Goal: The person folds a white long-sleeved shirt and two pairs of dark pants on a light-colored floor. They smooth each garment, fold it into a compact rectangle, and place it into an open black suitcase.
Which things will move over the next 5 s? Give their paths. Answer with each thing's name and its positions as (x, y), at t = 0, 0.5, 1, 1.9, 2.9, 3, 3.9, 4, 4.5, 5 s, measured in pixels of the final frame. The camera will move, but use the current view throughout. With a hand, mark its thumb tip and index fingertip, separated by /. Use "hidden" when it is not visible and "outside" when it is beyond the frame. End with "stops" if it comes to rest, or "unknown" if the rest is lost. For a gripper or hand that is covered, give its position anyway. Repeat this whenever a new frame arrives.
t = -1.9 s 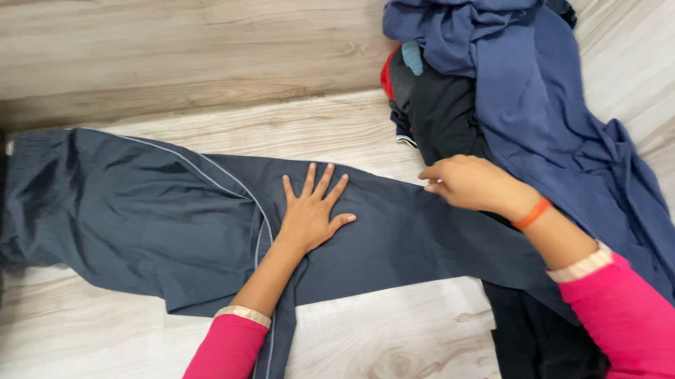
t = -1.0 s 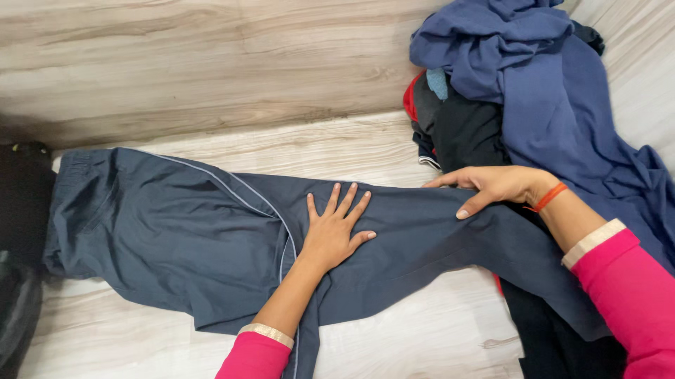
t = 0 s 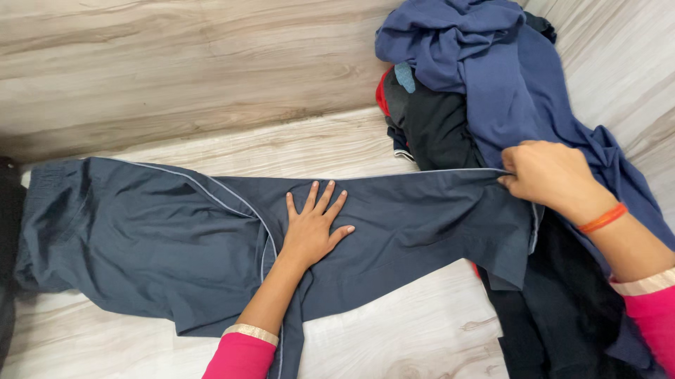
dark grey track pants with white piping: (280, 242) (308, 240) (305, 241) (313, 245) (312, 243) (314, 240) (313, 248) (316, 246) (319, 248) (315, 231)
left hand: (353, 229)/(343, 191) (353, 228)/(343, 189) (354, 229)/(338, 184) (356, 225)/(343, 188) (254, 316)/(244, 279) (241, 310)/(237, 288) (282, 326)/(276, 296) (289, 328)/(285, 307) (284, 328)/(282, 324) (258, 199)/(240, 167)
right hand: (506, 183)/(514, 174) (584, 152)/(585, 143) (584, 146)/(583, 126) outside (522, 158)/(527, 147) (526, 161)/(531, 159) (588, 181)/(580, 149) (596, 183)/(585, 146) (599, 159)/(578, 143) (591, 181)/(601, 145)

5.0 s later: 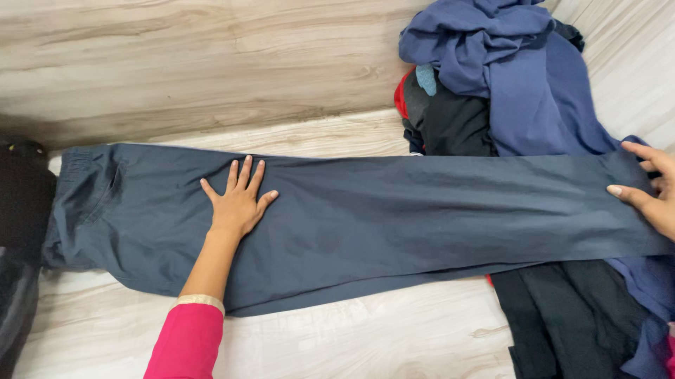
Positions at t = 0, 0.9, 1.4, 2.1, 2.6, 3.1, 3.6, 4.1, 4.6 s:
dark grey track pants with white piping: (332, 226) (267, 230) (260, 234) (268, 239) (318, 279) (283, 282) (280, 285) (283, 278) (279, 283)
left hand: (278, 193)/(262, 162) (297, 196)/(351, 191) (288, 208)/(298, 202) (217, 231)/(231, 225) (303, 269)/(309, 252) (161, 270)/(168, 256) (236, 259)/(205, 225) (219, 271)/(186, 240) (206, 296)/(183, 257)
right hand: (616, 188)/(628, 152) (411, 213)/(389, 163) (373, 228)/(379, 189) (359, 251)/(361, 205) (422, 266)/(410, 208) (332, 273)/(327, 227) (277, 305)/(273, 252) (379, 231)/(393, 194) (412, 299)/(407, 252)

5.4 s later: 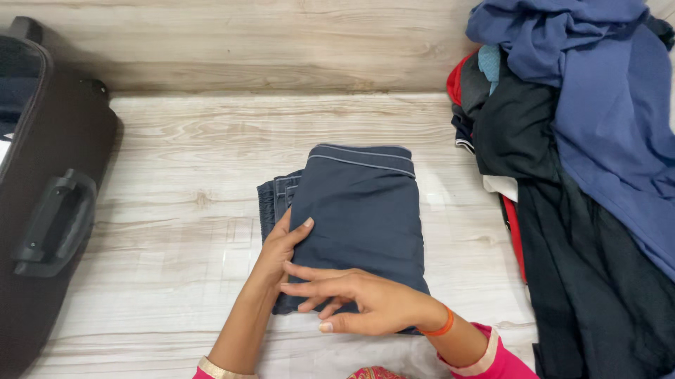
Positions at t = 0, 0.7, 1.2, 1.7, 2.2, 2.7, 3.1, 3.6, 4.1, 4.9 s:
dark grey track pants with white piping: (353, 237) (321, 245) (313, 241) (313, 242) (316, 238) (311, 244) (309, 247) (307, 252) (310, 245) outside
left hand: (300, 215)/(311, 201) (266, 238)/(234, 203) (254, 180)/(246, 165) (347, 169)/(333, 146) (340, 145)/(341, 141) (307, 217)/(295, 173) (251, 339)/(267, 258) (266, 275)/(217, 242) (257, 266)/(234, 231) outside
right hand: (325, 322)/(289, 282) (340, 269)/(331, 211) (311, 304)/(283, 264) (311, 307)/(285, 267) (315, 311)/(286, 276) (311, 292)/(297, 250) (354, 248)/(347, 211) (364, 257)/(359, 219) (360, 238)/(345, 185) outside

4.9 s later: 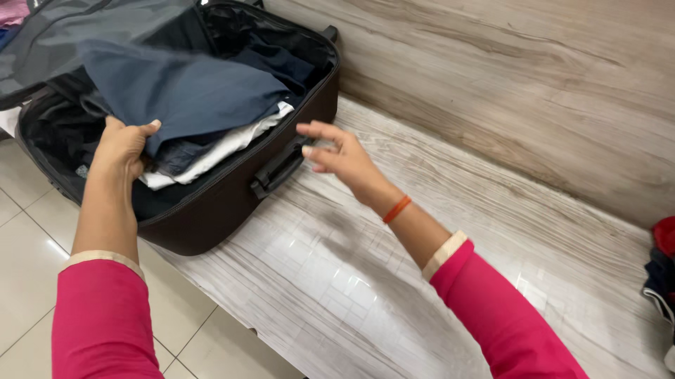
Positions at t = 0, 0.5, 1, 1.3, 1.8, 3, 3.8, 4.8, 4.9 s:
dark grey track pants with white piping: (185, 97) (201, 103) (284, 110) stops
navy blue pants: outside outside outside outside hidden (571, 350) (633, 328) (558, 290) (562, 290)
left hand: (153, 117)/(126, 103) (240, 148)/(232, 122) (319, 194)/(314, 153) (487, 337)/(506, 286) (578, 377)/(575, 320) (451, 266)/(446, 225) (511, 337)/(527, 294) outside/(557, 372) (555, 375)/(553, 369)
right hand: (306, 149)/(299, 128) (368, 182)/(350, 173) outside outside outside outside outside outside outside

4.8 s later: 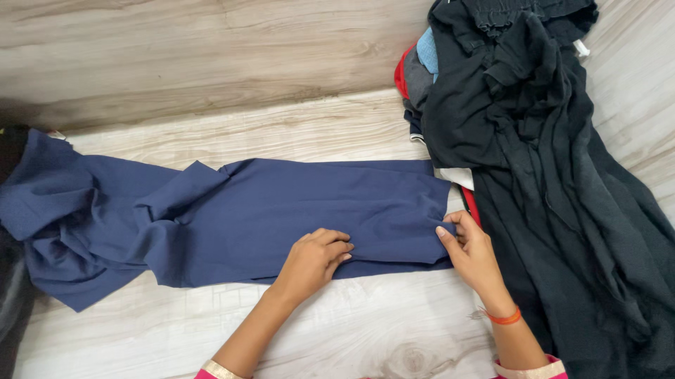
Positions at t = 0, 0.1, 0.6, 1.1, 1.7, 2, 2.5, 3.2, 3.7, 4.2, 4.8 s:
navy blue pants: (243, 221) (241, 221) (239, 221) (243, 220) (246, 222) (251, 234) (399, 192) (356, 198) (346, 200) (333, 206) (301, 223)
left hand: (351, 257)/(352, 246) (347, 252)/(348, 248) (334, 189)/(336, 171) (325, 156)/(323, 151) (341, 212)/(333, 176) (355, 252)/(341, 207) (369, 273)/(357, 221) (173, 238)/(131, 220) (52, 214)/(45, 206) (81, 309)/(52, 279) outside
right hand: (437, 229)/(443, 224) (434, 234)/(438, 215) (435, 215)/(449, 184) (426, 203)/(435, 168) (417, 206)/(434, 168) (421, 214)/(411, 164) (547, 182)/(551, 143) (348, 200)/(354, 161) (374, 204)/(379, 163) (369, 248)/(361, 188) (438, 240)/(403, 200)

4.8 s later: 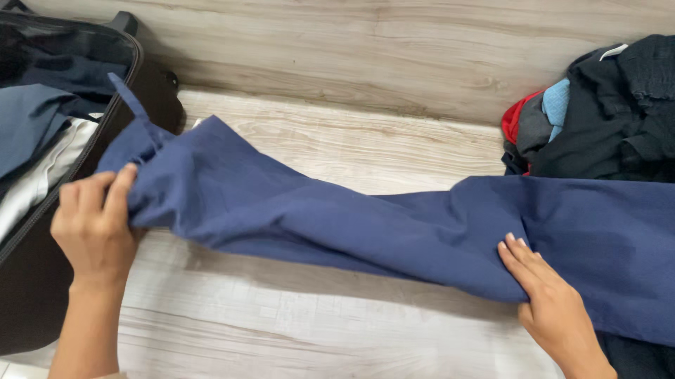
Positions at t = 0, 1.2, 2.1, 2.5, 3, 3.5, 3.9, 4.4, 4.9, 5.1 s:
navy blue pants: (422, 237) (390, 258) (375, 256) (374, 257) (365, 253) (349, 257) (348, 246) (355, 242) (362, 242) (364, 240)
left hand: (122, 194)/(130, 171) (121, 263)/(148, 275) (133, 263)/(122, 235) (139, 256)/(123, 228) (120, 296)/(96, 264) (156, 275)/(151, 253) (213, 260)/(188, 225) (214, 255)/(191, 220) (215, 252)/(186, 217) (216, 252)/(186, 216)
right hand: (531, 300)/(505, 247) (466, 326)/(429, 280) (459, 315)/(433, 274) (468, 322)/(425, 276) (430, 309)/(403, 266) (321, 350)/(296, 336) (305, 336)/(300, 301) (326, 319)/(335, 282) (296, 321)/(311, 273) (295, 309)/(307, 287)

